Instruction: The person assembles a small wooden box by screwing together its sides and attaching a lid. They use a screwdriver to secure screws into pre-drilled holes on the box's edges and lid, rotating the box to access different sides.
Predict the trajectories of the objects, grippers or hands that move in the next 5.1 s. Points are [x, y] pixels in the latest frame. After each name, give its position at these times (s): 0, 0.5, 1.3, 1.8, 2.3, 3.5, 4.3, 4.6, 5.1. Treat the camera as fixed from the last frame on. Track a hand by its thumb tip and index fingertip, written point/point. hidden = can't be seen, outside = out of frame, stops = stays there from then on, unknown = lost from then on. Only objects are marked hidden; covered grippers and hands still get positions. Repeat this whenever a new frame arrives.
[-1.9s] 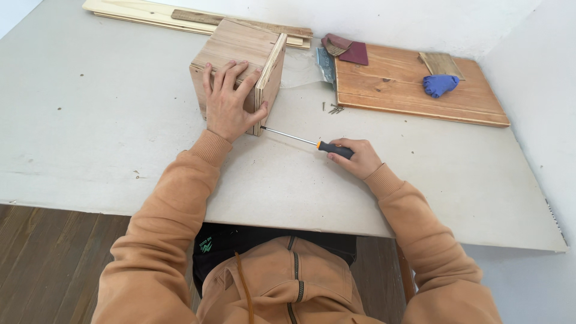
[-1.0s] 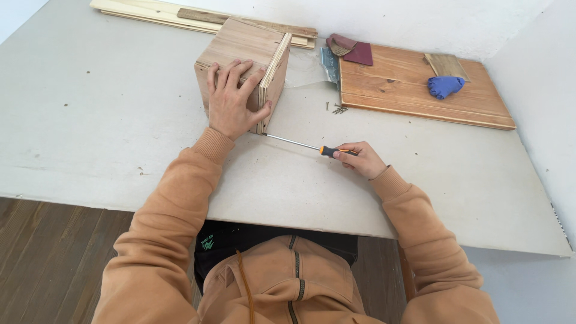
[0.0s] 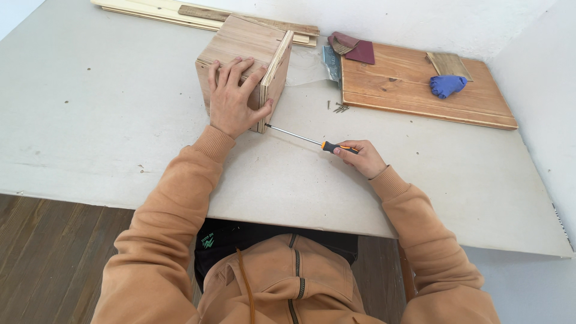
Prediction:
right hand: [333, 149]/[335, 158] [334, 149]/[332, 154] [333, 152]/[333, 143] [336, 145]/[333, 153] [336, 144]/[334, 145] [334, 146]/[335, 143] [332, 149]/[333, 144] [332, 148]/[333, 152] [330, 153]/[333, 157]

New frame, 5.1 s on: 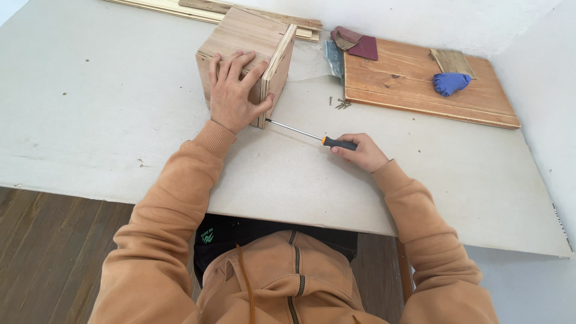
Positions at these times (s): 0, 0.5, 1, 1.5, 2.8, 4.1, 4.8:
left hand: [271, 93]/[267, 64] [271, 92]/[267, 63] [272, 93]/[267, 64] [272, 93]/[267, 64] [270, 93]/[267, 62] [271, 93]/[266, 63] [272, 105]/[267, 62]
right hand: [332, 149]/[335, 153] [331, 153]/[335, 158] [333, 147]/[332, 155] [332, 151]/[336, 153] [344, 138]/[334, 140] [346, 138]/[344, 132] [346, 144]/[356, 121]

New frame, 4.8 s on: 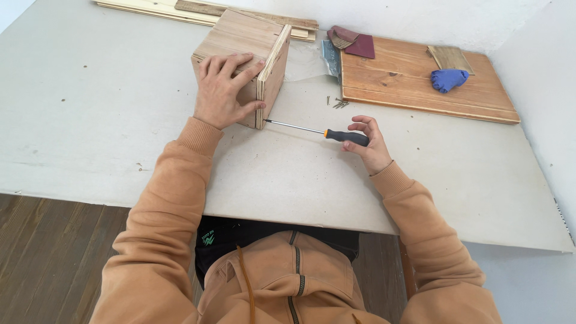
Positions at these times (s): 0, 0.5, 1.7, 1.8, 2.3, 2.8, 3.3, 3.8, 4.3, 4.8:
black and orange screwdriver: [326, 133] [328, 133] [329, 134] [334, 136] [385, 101] [386, 99] [372, 104] [359, 115] stops
small plywood box: [242, 65] [242, 65] [242, 65] [242, 65] [242, 65] [242, 65] [242, 65] [269, 78] [262, 81] [247, 85]
square plywood side panel: [224, 92] [224, 92] [224, 92] [224, 92] [224, 92] [224, 92] [224, 92] [285, 109] [297, 108] [288, 111]
left hand: [268, 106]/[262, 63] [271, 102]/[264, 63] [264, 119]/[269, 114] [263, 118]/[268, 114] [323, 112]/[322, 111] [332, 101]/[337, 92] [227, 57]/[195, 22] [275, 99]/[269, 82] [285, 106]/[283, 93] [283, 112]/[283, 98]
right hand: [343, 143]/[353, 121] [353, 128]/[352, 125] [346, 141]/[352, 123] [352, 140]/[357, 124] [399, 113]/[410, 106] [400, 112]/[413, 104] [391, 117]/[402, 112] [382, 121]/[388, 122] [387, 123]/[392, 124] [378, 122]/[401, 106]

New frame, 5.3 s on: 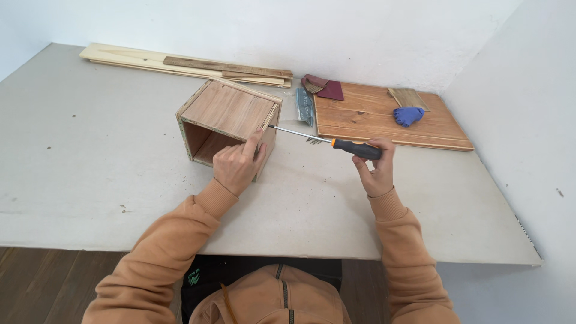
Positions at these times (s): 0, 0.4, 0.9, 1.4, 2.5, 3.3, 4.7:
left hand: [261, 145]/[258, 134] [264, 143]/[263, 131] [269, 131]/[273, 125] [272, 131]/[277, 126] [270, 131]/[276, 125] [271, 130]/[275, 129] [273, 131]/[275, 131]
right hand: [355, 155]/[371, 143] [364, 154]/[370, 137] [358, 153]/[373, 137] [367, 151]/[372, 139] [364, 152]/[370, 142] stops

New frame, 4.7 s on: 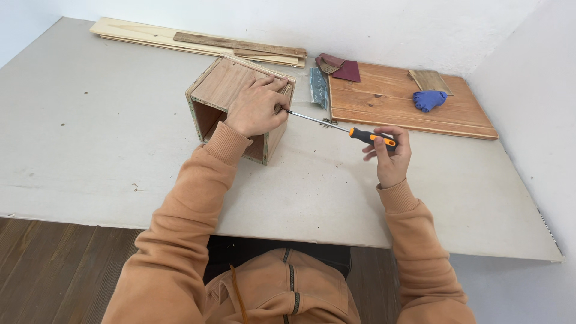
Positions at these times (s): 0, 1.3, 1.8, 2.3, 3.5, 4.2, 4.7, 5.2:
black and orange screwdriver: [351, 132] [408, 102] [379, 144] [380, 162] [384, 165] stops
square plywood side panel: [278, 130] [278, 130] [278, 130] [278, 130] [352, 118] [392, 119] [370, 128] [377, 131]
left hand: [285, 113]/[287, 114] [289, 110]/[290, 110] [287, 111]/[290, 111] [323, 142]/[326, 142] [341, 114]/[355, 90] [311, 139]/[321, 135] [213, 102]/[212, 87] [234, 116]/[253, 99]
right hand: [377, 137]/[382, 131] [422, 124]/[411, 117] [375, 151]/[373, 148] [385, 170]/[376, 164] [360, 150]/[374, 120] [404, 128]/[414, 117] [375, 138]/[387, 120] [390, 175]/[385, 165]

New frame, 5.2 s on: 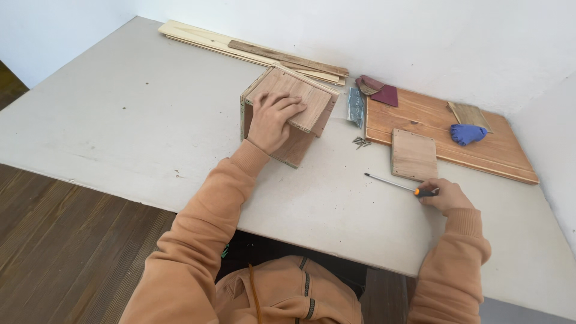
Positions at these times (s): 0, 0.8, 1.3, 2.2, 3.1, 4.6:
black and orange screwdriver: [415, 191] [402, 161] [394, 165] [393, 168] [379, 178] [368, 161]
small plywood box: [286, 113] [290, 113] [288, 104] [282, 76] [284, 120] [279, 114]
left hand: [283, 120]/[304, 107] [262, 101]/[259, 108] [279, 91]/[263, 72] [288, 122]/[300, 110] [283, 141]/[309, 128] [310, 136]/[303, 126]
right hand: [422, 201]/[418, 190] [401, 168]/[404, 159] [394, 171]/[397, 161] [393, 173]/[395, 164] [384, 188]/[383, 176] [373, 169]/[373, 157]

